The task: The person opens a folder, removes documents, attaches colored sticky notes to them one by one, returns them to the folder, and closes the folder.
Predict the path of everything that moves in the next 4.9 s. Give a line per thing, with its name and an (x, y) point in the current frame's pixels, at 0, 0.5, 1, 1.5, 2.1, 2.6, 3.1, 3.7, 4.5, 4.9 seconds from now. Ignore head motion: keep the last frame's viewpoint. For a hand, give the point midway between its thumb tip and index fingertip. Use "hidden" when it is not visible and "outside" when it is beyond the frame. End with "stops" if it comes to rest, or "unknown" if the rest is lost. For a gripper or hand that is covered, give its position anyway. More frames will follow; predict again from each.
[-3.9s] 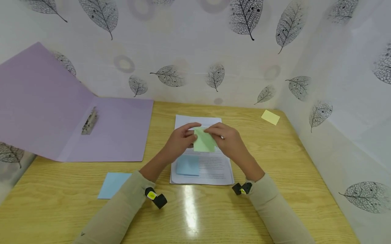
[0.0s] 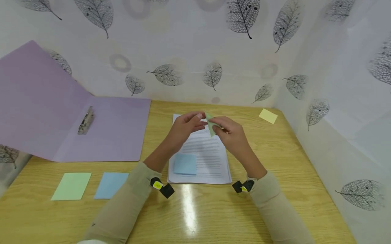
single green sticky note: (210, 125) (206, 127) (208, 136) (208, 144) stops
left hand: (203, 115) (202, 118) (202, 126) (202, 135) (201, 138) (201, 138) (200, 136) (200, 140) (201, 179) (201, 174)
right hand: (210, 124) (211, 122) (216, 127) (216, 136) (214, 139) (214, 139) (213, 138) (220, 140) (219, 144) (222, 141)

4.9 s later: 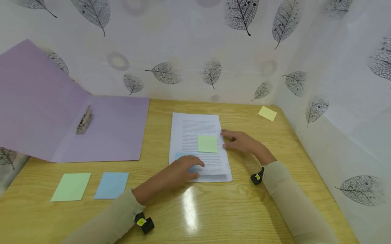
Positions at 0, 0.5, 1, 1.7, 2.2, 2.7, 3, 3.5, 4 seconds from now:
white printed first page: (199, 144) (197, 139) (183, 127) (136, 116) (129, 128) (130, 129) stops
left hand: (201, 172) (196, 152) (170, 134) (106, 132) (94, 138) (88, 140) (101, 136) (172, 151) (177, 156)
right hand: (222, 139) (230, 142) (220, 150) unknown

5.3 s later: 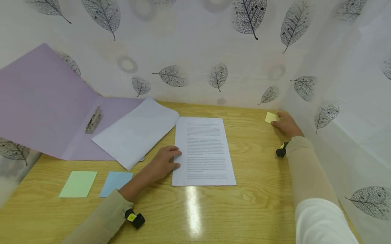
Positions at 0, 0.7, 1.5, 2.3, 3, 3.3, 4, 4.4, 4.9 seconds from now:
yellow sticky note pad: (272, 118) (272, 125) (252, 127) (210, 149) (205, 140) (205, 140) (203, 141) (207, 143) (207, 145)
left hand: (180, 160) (180, 161) (182, 153) (204, 136) (197, 131) (197, 131) (199, 130) (206, 137) (203, 136)
right hand: (275, 117) (274, 121) (256, 120) (211, 137) (203, 142) (204, 144) (207, 148) (206, 145) (206, 144)

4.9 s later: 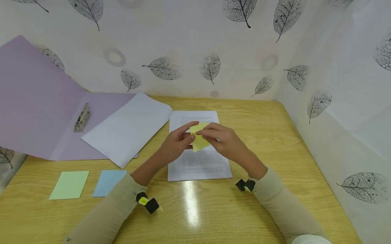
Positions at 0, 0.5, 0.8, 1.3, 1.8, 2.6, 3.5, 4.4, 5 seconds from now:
yellow sticky note pad: (201, 138) (203, 141) (203, 140) (199, 137) (197, 134) (188, 133) (46, 172) (36, 179) (31, 181)
single yellow sticky note: (201, 135) (204, 135) (207, 133) (213, 128) (217, 122) (229, 113) (224, 129) (220, 138) (208, 140)
left hand: (197, 129) (196, 128) (195, 128) (193, 126) (190, 125) (180, 124) (30, 161) (33, 160) (171, 143)
right hand: (200, 137) (206, 131) (210, 127) (217, 121) (223, 116) (237, 108) (231, 124) (225, 132) (214, 135)

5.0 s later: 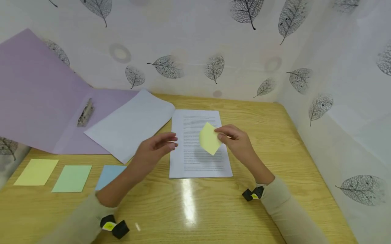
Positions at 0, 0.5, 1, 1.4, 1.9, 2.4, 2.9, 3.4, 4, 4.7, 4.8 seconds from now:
single yellow sticky note: (210, 139) (206, 145) (202, 138) (199, 144) (201, 149) stops
left hand: (174, 140) (196, 131) (196, 132) (190, 132) (191, 137) (191, 138) (191, 138) (190, 140) (193, 138) (187, 137) (185, 137)
right hand: (216, 134) (206, 142) (201, 150) (204, 142) (208, 139) (207, 139) (206, 139) (205, 140) (201, 141) (214, 139) (217, 139)

